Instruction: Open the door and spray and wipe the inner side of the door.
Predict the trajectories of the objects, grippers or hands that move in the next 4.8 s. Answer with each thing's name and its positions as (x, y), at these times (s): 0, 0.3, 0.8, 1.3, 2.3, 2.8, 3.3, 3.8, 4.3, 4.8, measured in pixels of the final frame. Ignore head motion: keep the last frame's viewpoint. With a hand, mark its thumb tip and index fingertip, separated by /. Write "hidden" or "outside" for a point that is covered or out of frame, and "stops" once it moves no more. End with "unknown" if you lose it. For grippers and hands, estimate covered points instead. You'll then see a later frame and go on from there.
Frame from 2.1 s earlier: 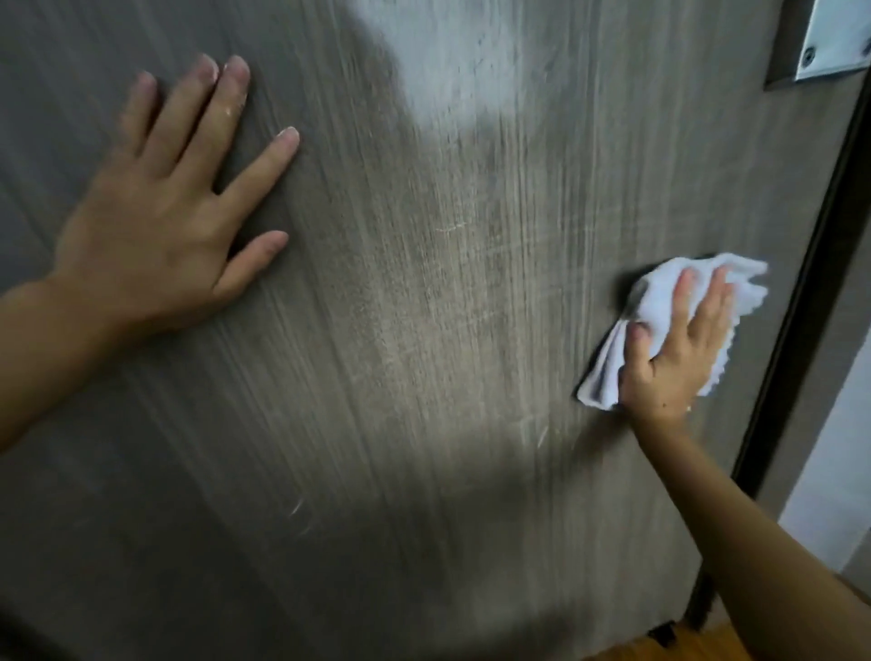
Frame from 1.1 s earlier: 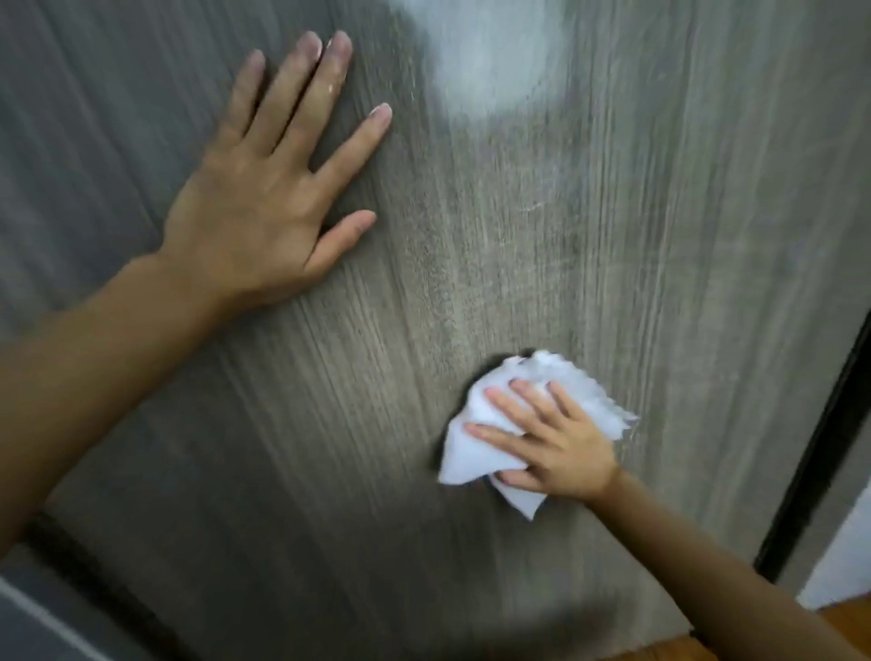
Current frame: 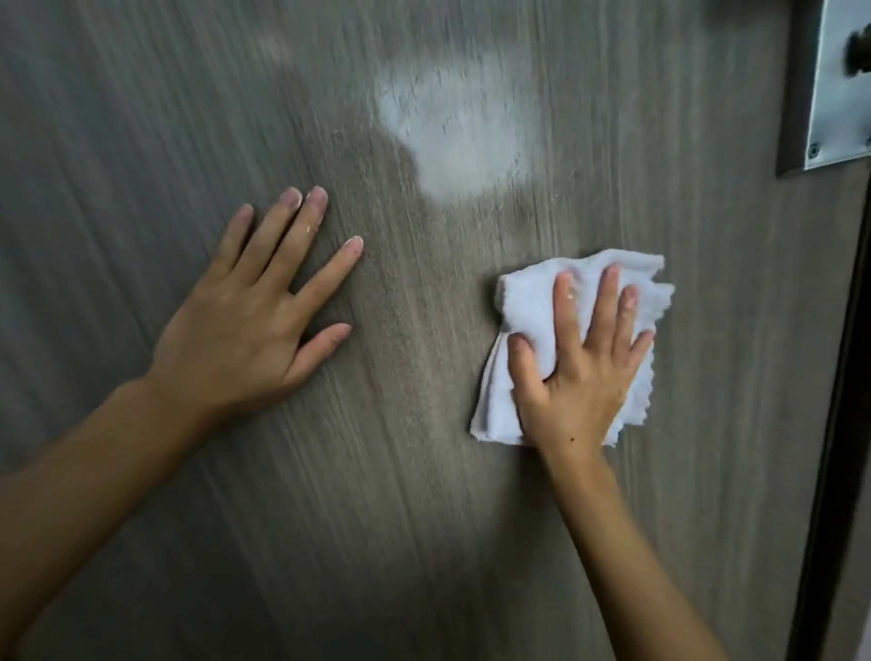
white rag: (572, 346) (527, 425) (504, 508) outside outside outside outside outside outside outside
left hand: (351, 309)/(350, 223) (352, 313)/(355, 226) (434, 576)/(428, 490) outside outside outside outside outside outside outside
right hand: (522, 323)/(571, 270) (482, 404)/(509, 356) (490, 486)/(499, 454) (558, 633)/(543, 650) outside (645, 631)/(621, 642) (634, 563)/(601, 552) outside outside outside

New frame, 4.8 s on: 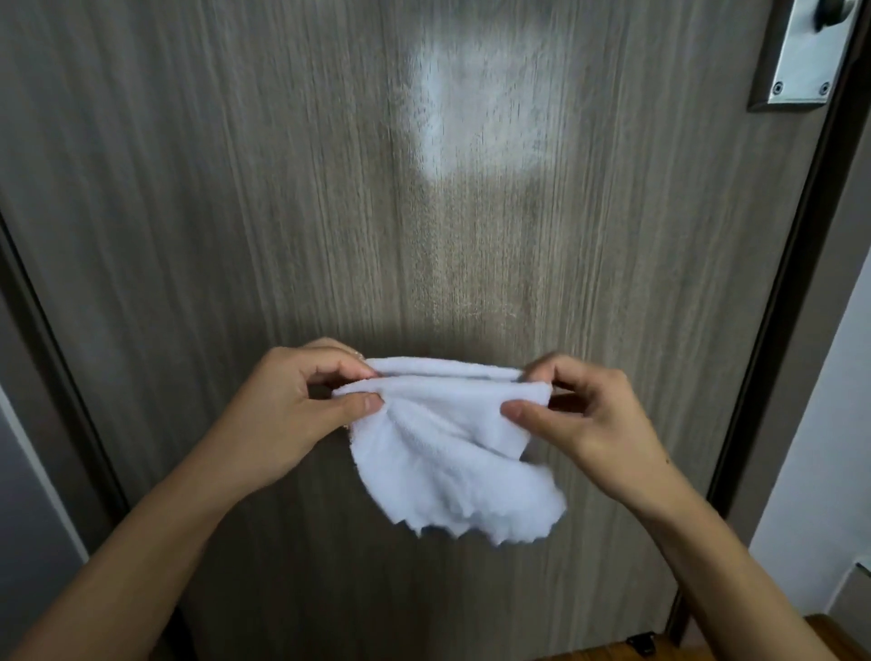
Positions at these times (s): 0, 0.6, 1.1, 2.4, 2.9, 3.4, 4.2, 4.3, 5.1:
white rag: (449, 443) (438, 434) (466, 251) (466, 103) (477, 357) (575, 122) (608, 336) (638, 337) (672, 285)
left hand: (375, 401)/(384, 391) (381, 382)/(388, 371) (421, 214)/(423, 209) (317, 57)/outside (348, 103)/(347, 37) (430, 190)/(441, 122) (529, 314)/(548, 265) (531, 317)/(550, 267) (532, 324)/(549, 268)
right hand: (490, 414)/(515, 415) (496, 368)/(514, 369) (516, 189)/(522, 167) (406, 122)/(447, 50) (459, 387)/(430, 340) (522, 124)/(568, 77) (565, 355)/(583, 304) (596, 336)/(637, 302) (630, 299)/(659, 247)

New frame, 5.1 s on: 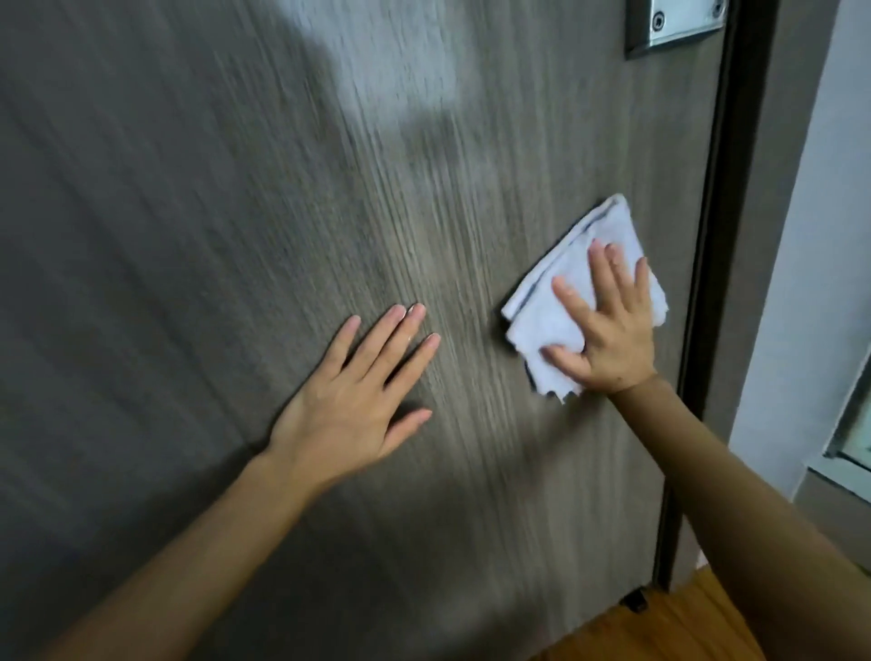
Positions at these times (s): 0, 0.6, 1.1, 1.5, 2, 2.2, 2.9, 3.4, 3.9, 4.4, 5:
white rag: (582, 300) (290, 480) (224, 491) (202, 202) outside outside outside outside outside outside outside
left hand: (428, 396)/(429, 323) (81, 354)/(50, 267) (93, 367)/(70, 275) (35, 359)/outside outside outside outside outside outside outside outside
right hand: (540, 322)/(557, 257) (234, 507)/(243, 446) (207, 522)/(160, 481) (118, 207)/(152, 113) outside outside outside outside outside outside (51, 1)/outside

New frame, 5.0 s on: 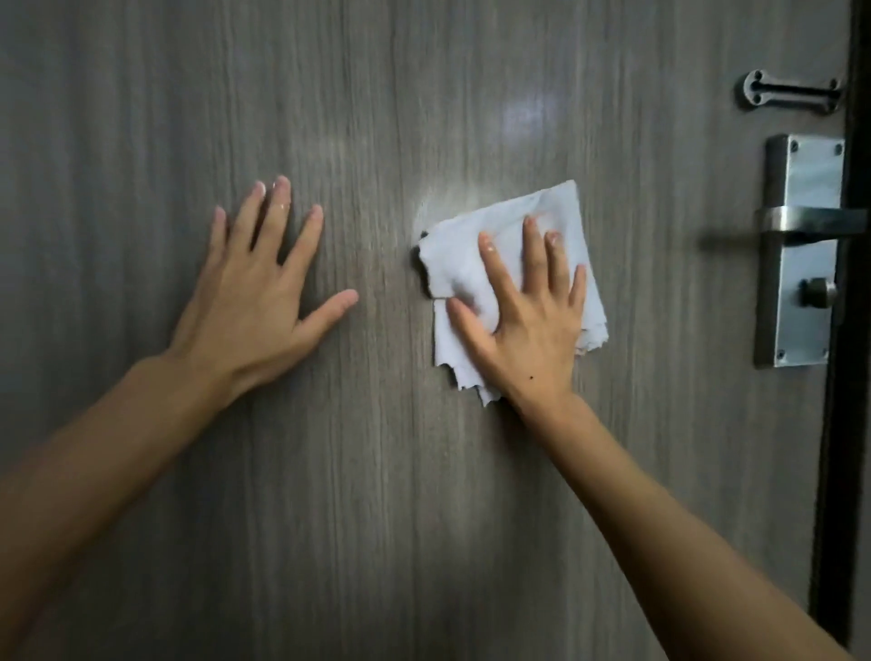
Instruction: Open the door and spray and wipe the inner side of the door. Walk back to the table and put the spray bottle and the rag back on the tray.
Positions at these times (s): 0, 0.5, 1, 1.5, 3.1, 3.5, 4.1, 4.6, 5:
white rag: (512, 289) (472, 541) outside outside outside hidden hidden hidden hidden
left hand: (349, 285)/(308, 203) (355, 512)/(335, 428) outside outside outside unknown
right hand: (452, 295)/(482, 238) (439, 550)/(443, 520) outside outside outside unknown

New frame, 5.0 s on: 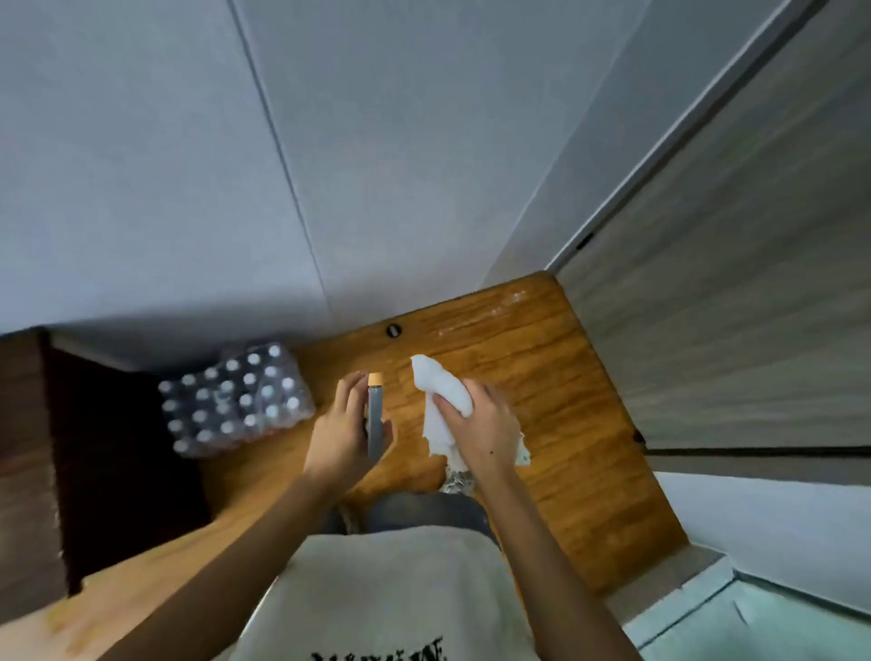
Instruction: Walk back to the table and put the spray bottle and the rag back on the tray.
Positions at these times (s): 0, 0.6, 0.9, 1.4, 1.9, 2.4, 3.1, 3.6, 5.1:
white rag: (460, 413) (213, 434) (126, 472) outside outside outside outside outside outside
clear spray bottle with gray and orange nozzle: (374, 425) (155, 513) (67, 566) outside outside outside outside outside outside
left hand: (392, 433)/(374, 383) (179, 503)/(119, 481) (73, 542)/(3, 543) outside outside outside outside outside outside
right hand: (435, 400)/(458, 393) (164, 436)/(190, 423) (73, 485)/(102, 464) outside outside outside outside outside outside

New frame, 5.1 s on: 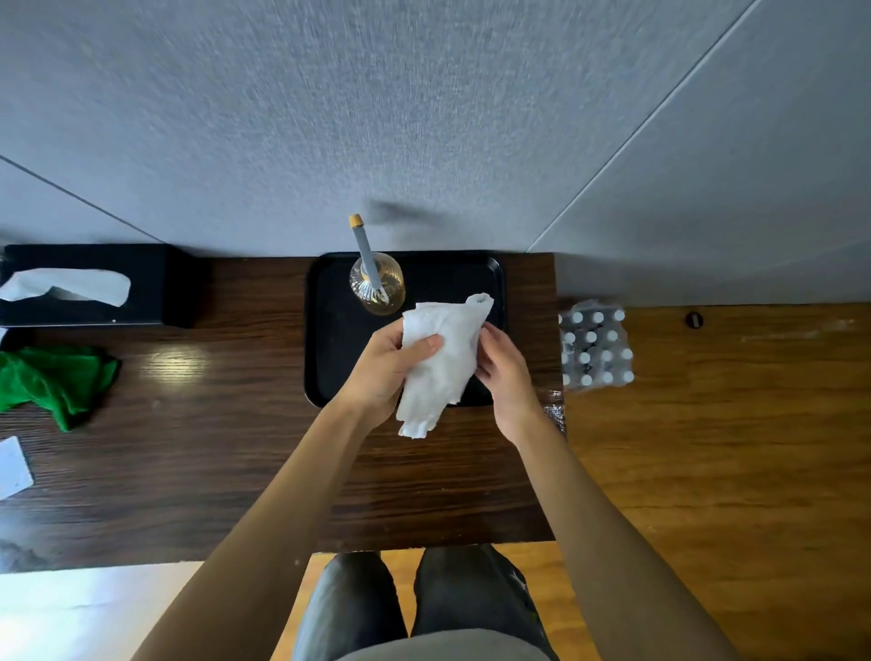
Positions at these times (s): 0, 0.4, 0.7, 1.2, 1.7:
white rag: (440, 360) (458, 341) (463, 307) (458, 299) (452, 302)
left hand: (441, 341)/(450, 329) (428, 321)/(427, 338) (435, 304)/(418, 280) (424, 296)/(431, 271) (453, 344)/(444, 310)
right hand: (475, 329)/(467, 323) (484, 330)/(494, 319) (489, 296)/(498, 288) (491, 288)/(494, 277) (463, 342)/(473, 303)

